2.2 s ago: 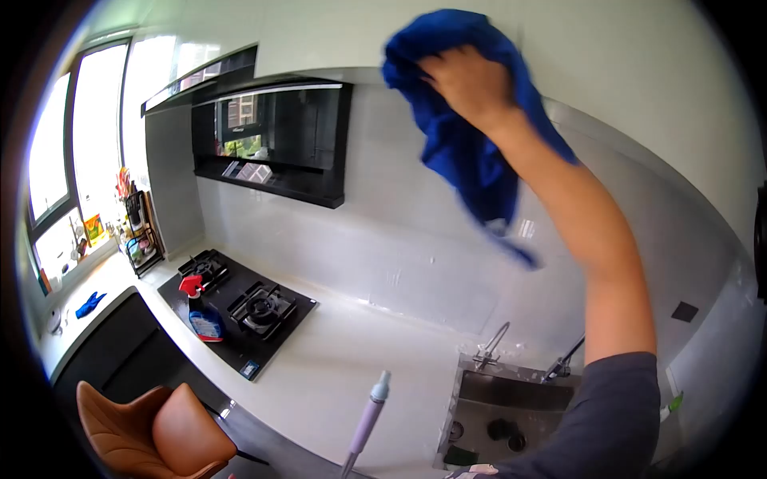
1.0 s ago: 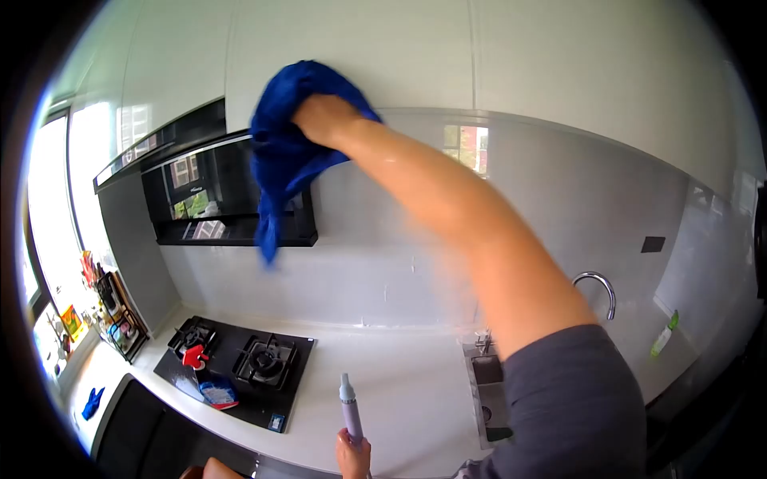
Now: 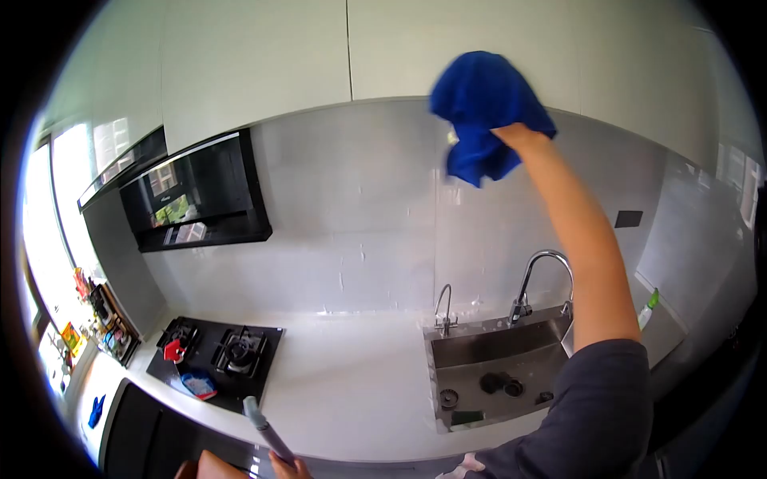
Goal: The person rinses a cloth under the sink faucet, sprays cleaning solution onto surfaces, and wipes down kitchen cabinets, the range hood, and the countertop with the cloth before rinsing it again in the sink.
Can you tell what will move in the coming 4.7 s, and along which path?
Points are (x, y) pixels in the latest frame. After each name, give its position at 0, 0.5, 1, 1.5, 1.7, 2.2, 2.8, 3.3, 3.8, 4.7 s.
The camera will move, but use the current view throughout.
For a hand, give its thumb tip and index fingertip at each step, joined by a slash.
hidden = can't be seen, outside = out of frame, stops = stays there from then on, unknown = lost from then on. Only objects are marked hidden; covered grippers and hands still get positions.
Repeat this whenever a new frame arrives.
large blue cleaning cloth: (485, 110) (596, 195) (532, 313) outside outside (182, 465) (144, 470) (135, 475) outside (142, 396)
mop with lilac handle: (278, 445) outside hidden hidden hidden hidden hidden hidden hidden hidden
left hand: (295, 462)/(268, 451) outside unknown
right hand: (475, 103)/(481, 71) (570, 126)/(572, 111) (512, 286)/(515, 270) outside outside (172, 454)/(177, 442) (117, 442)/(121, 432) (117, 455)/(117, 447) outside (143, 390)/(141, 387)

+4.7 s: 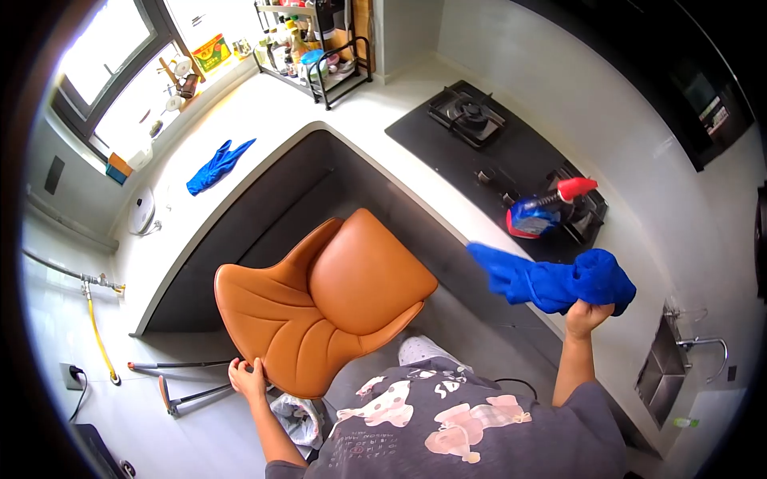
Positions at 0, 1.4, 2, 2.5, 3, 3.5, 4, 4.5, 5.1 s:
large blue cleaning cloth: (561, 281) (646, 290) (308, 85) outside outside hidden hidden hidden hidden
left hand: (256, 362)/(249, 368) (249, 353)/(240, 356) (309, 127)/(295, 105) outside outside outside outside outside (259, 10)/(261, 7)
right hand: (587, 283)/(584, 274) (706, 334)/(727, 270) (299, 74)/(303, 75) outside unknown

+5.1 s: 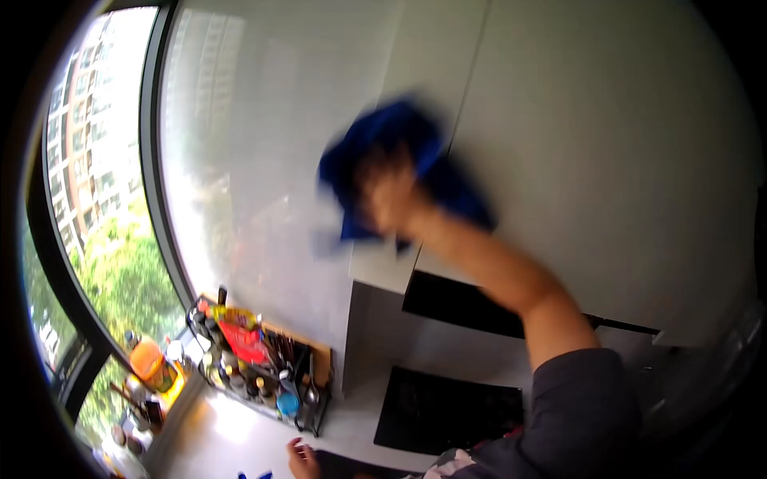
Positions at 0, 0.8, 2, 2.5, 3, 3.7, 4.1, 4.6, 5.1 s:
large blue cleaning cloth: (395, 170) (611, 55) outside outside outside (469, 222) (570, 88) (473, 292) (415, 241)
left hand: (302, 447)/(297, 441) (378, 318)/(376, 291) (484, 234)/(479, 193) (484, 235)/(481, 191) (484, 233)/(480, 190) (444, 253)/(417, 212) (371, 371)/(359, 342) (357, 453)/(344, 434) (338, 453)/(325, 437)
right hand: (365, 209)/(355, 171) (574, 14)/(600, 32) outside outside outside (457, 253)/(444, 225) (531, 78)/(544, 73) (472, 286)/(444, 270) (418, 242)/(403, 228)

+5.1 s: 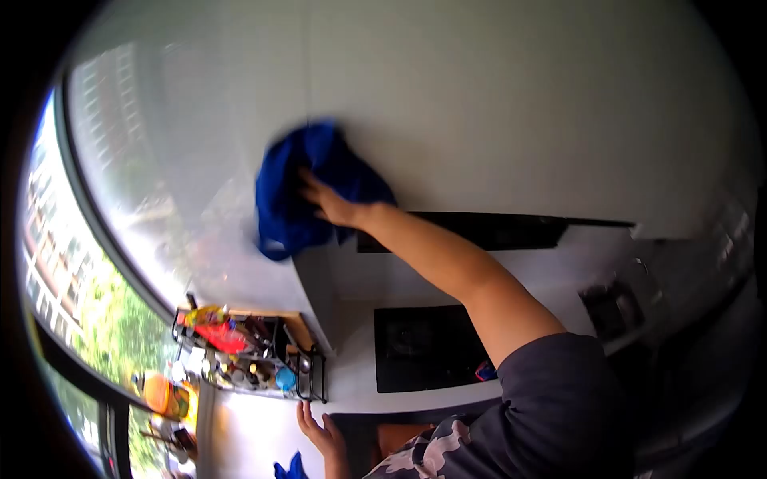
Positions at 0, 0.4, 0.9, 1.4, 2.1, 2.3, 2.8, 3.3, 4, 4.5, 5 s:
large blue cleaning cloth: (312, 186) (580, 204) (542, 141) (584, 122) (608, 2) (599, 111) (615, 187) hidden hidden hidden (609, 42)
glossy white cabinet door: (443, 96) (443, 96) (443, 96) (443, 96) (443, 96) (443, 96) (443, 96) (455, 88) (474, 38) (476, 50) (478, 61)
left hand: (322, 419)/(304, 406) (306, 459)/(287, 448) (356, 361)/(346, 341) (385, 317)/(376, 296) (499, 258)/(489, 241) (509, 235)/(496, 221) (517, 217)/(511, 206) (536, 218)/(531, 207) (550, 234)/(550, 223) unknown
right hand: (313, 186)/(299, 177) (579, 175)/(582, 157) (531, 142)/(533, 113) (565, 146)/(554, 113) outside (593, 105)/(597, 91) (607, 165)/(623, 146) unknown

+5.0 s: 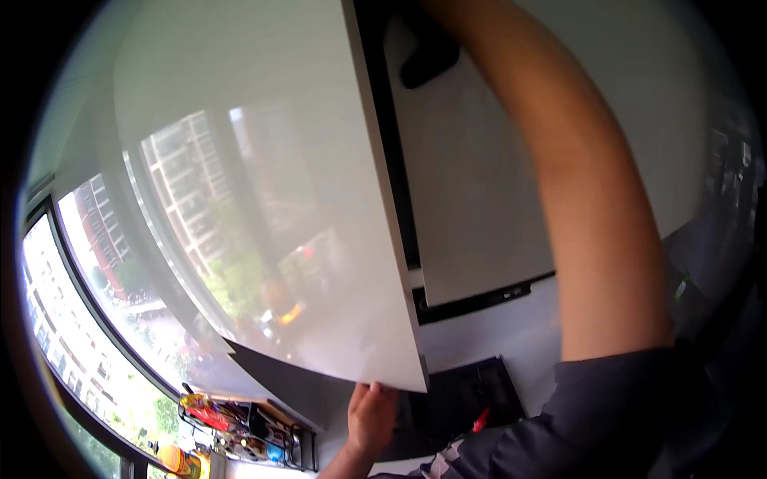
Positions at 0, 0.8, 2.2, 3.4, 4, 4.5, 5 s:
large blue cleaning cloth: (422, 42) (479, 328) (264, 356) (545, 341) (592, 234) (528, 236) (416, 204)
glossy white cabinet door: (258, 186) (281, 218) (302, 244) stops
left hand: (374, 385)/(379, 361) (385, 339)/(391, 325) outside (359, 465)/(357, 459) (353, 468)/(353, 462) (359, 433)/(359, 428) (330, 387)/(331, 381)
right hand: outside (473, 322)/(452, 310) (261, 351)/(255, 340) (565, 311)/(570, 303) (593, 213)/(604, 199) (531, 195)/(537, 175) (402, 192)/(399, 145)

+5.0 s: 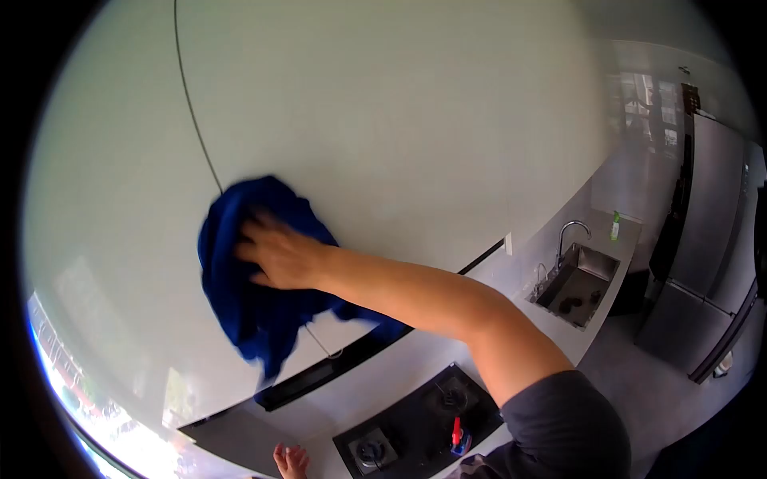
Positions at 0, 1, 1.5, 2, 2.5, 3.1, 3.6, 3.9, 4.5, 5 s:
large blue cleaning cloth: (264, 269) (352, 20) outside (140, 277) (333, 401) (498, 452) (494, 447) (488, 444) (468, 447) (468, 446)
left hand: (287, 450)/(287, 444) (285, 372)/(268, 361) (304, 374)/(277, 357) (302, 404)/(290, 391) (303, 463)/(296, 457) (360, 387)/(334, 355) (360, 388)/(333, 357) (360, 387)/(335, 355) (369, 407)/(342, 374) (358, 388)/(332, 356)
right hand: (248, 263)/(232, 219) outside outside (94, 230)/(92, 211) (326, 413)/(322, 410) (495, 451)/(492, 447) (496, 444)/(491, 441) (490, 442)/(483, 440) (472, 443)/(467, 444) (470, 442)/(465, 442)

